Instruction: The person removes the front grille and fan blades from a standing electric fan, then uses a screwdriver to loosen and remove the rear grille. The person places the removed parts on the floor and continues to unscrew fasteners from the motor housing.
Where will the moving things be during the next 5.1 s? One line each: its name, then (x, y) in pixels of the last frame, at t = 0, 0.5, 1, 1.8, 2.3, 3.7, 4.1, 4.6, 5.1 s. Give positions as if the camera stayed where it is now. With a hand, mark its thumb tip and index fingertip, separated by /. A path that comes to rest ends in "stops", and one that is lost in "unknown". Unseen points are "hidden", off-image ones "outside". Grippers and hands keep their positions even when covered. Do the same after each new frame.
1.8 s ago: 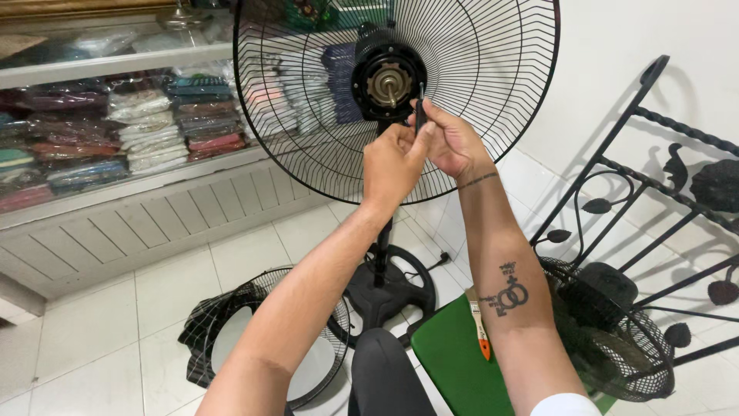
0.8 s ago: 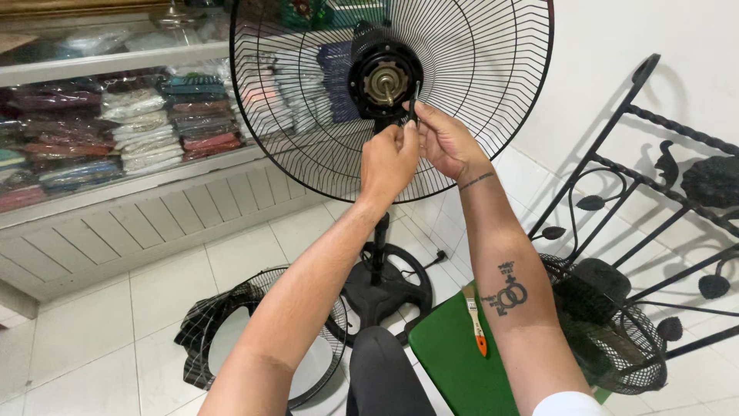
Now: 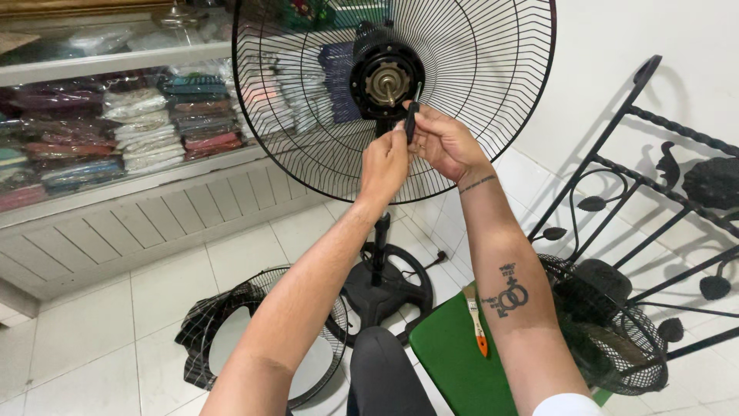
black-handled screwdriver: (411, 117) (413, 117) (416, 118) (414, 116) (417, 119) (453, 118) (448, 116) (445, 113) (439, 112)
left hand: (403, 123)/(414, 143) (406, 130)/(419, 154) (417, 131)/(429, 152) (423, 123)/(421, 136) (424, 137)/(415, 158) (394, 104)/(401, 91) (393, 104)/(400, 91) (395, 103)/(401, 91) (394, 113)/(389, 97)
right hand: (422, 115)/(406, 107) (422, 119)/(407, 108) (426, 115)/(411, 113) (424, 105)/(414, 111) (419, 111)/(422, 115) (449, 114)/(458, 119) (445, 121)/(452, 112) (442, 119)/(450, 112) (433, 115)/(442, 106)

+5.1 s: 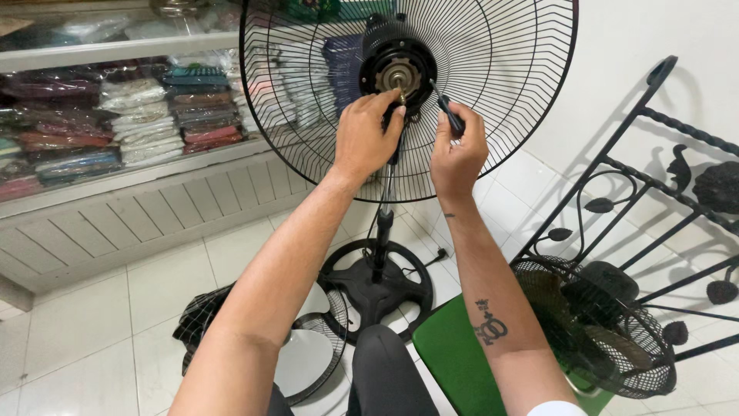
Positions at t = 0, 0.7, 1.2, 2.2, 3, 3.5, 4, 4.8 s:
black-handled screwdriver: (447, 110) (450, 100) (453, 106) (452, 101) (452, 102) (455, 101) (456, 103) (463, 112)
left hand: (400, 110)/(396, 93) (373, 132)/(374, 107) (390, 146)/(391, 129) (378, 136)/(381, 124) (376, 151)/(382, 139) (416, 113)/(421, 75) (427, 100)/(427, 76) (434, 89)/(432, 84)
right hand: (441, 112)/(450, 104) (452, 104)/(459, 94) (459, 103)/(473, 95) (453, 98)/(460, 90) (453, 100)/(465, 87) (457, 97)/(468, 87) (458, 104)/(465, 97) (466, 121)/(474, 103)

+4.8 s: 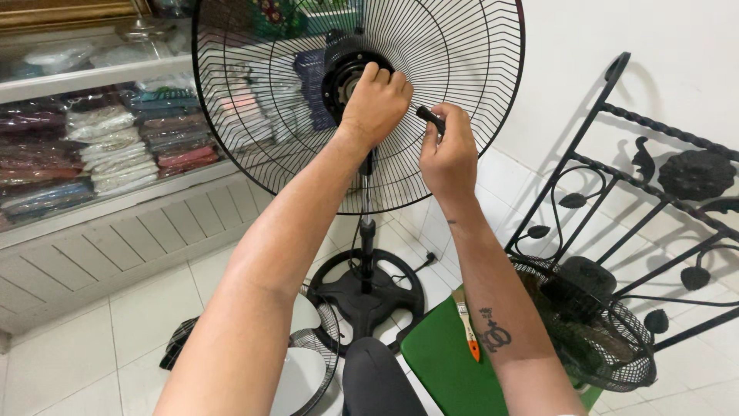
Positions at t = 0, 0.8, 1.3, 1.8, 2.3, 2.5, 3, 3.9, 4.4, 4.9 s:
black-handled screwdriver: (427, 116) (476, 360) (525, 401) (530, 404) (486, 340) (448, 266) (387, 162) (383, 153) stops
left hand: (400, 95)/(397, 90) (446, 326)/(450, 320) (489, 365)/(490, 359) (491, 377)/(492, 364) (457, 308)/(460, 292) (419, 241)/(416, 226) (376, 154)/(371, 137) (377, 151)/(374, 134) (378, 151)/(380, 130) (375, 144)/(382, 132)
right hand: (431, 124)/(437, 107) (482, 369)/(481, 359) (528, 413)/(530, 404) (532, 414)/(536, 405) (489, 349)/(494, 341) (447, 271)/(457, 266) (383, 169)/(389, 163) (376, 156)/(385, 149) (377, 152)/(385, 149) (390, 152)/(388, 153)

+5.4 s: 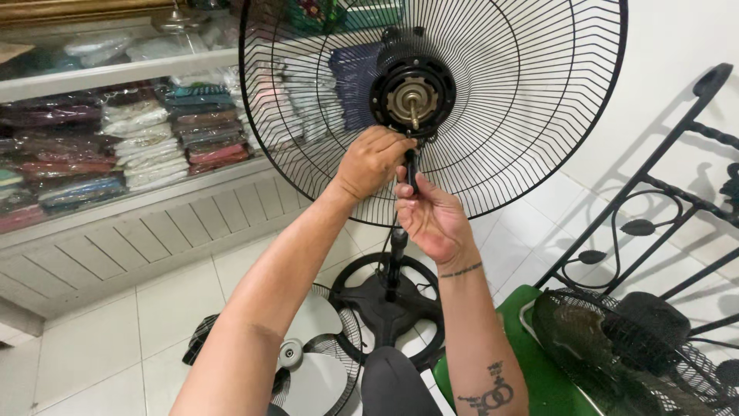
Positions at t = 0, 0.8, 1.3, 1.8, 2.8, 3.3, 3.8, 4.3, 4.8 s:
black-handled screwdriver: (411, 164) (413, 157) (409, 140) (422, 135) (399, 158) (394, 161) (391, 157) (392, 161) (390, 166)
left hand: (401, 157)/(411, 140) (403, 146)/(412, 136) (348, 151)/(363, 124) (359, 167)/(371, 145) (399, 189)/(394, 175) (399, 189)/(380, 180) (392, 182)/(377, 188) (389, 188)/(383, 181) (393, 192)/(374, 188)
right hand: (422, 174)/(401, 173) (413, 163)/(406, 174) (405, 141)/(411, 164) (429, 159)/(439, 154) (408, 151)/(392, 150) (400, 153)/(393, 153) (403, 158)/(384, 148) (398, 155)/(389, 156) (398, 158)/(385, 149)

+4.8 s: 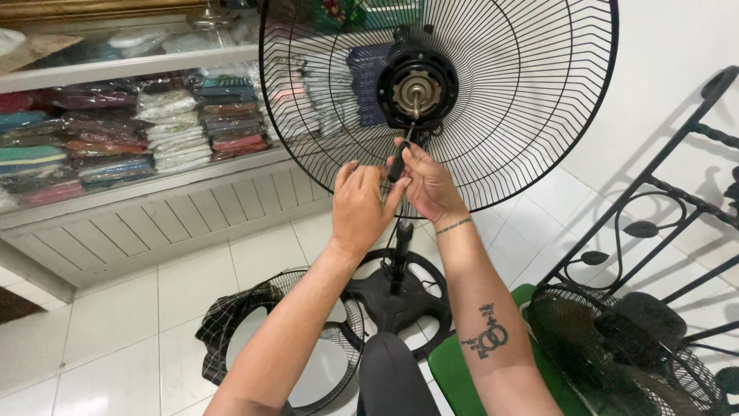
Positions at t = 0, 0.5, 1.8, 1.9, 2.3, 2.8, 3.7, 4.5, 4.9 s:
left hand: (402, 181)/(385, 176) (391, 174)/(381, 189) (399, 189)/(400, 177) (402, 186)/(404, 173) (398, 180)/(397, 168) (396, 179)/(392, 168) (398, 176)/(389, 169) (398, 175)/(387, 163) (396, 165)/(381, 171)

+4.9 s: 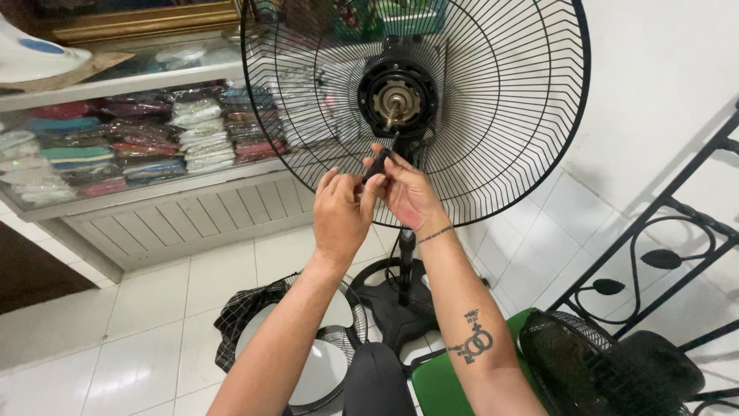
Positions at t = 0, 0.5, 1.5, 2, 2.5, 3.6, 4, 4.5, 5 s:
black-handled screwdriver: (380, 161) (379, 161) (380, 165) (379, 162) (387, 155) (398, 152) (394, 158) stops
left hand: (379, 179)/(365, 184) (377, 180)/(367, 176) (379, 193)/(369, 176) (374, 182)/(365, 178) (377, 164)/(368, 184) (392, 191)/(388, 175) (389, 187)/(383, 176) (389, 171)/(373, 189) (382, 185)/(376, 175)
right hand: (392, 158)/(375, 147) (392, 157)/(375, 147) (391, 152)/(381, 150) (390, 159)/(377, 144) (395, 156)/(382, 147) (399, 153)/(392, 147) stops

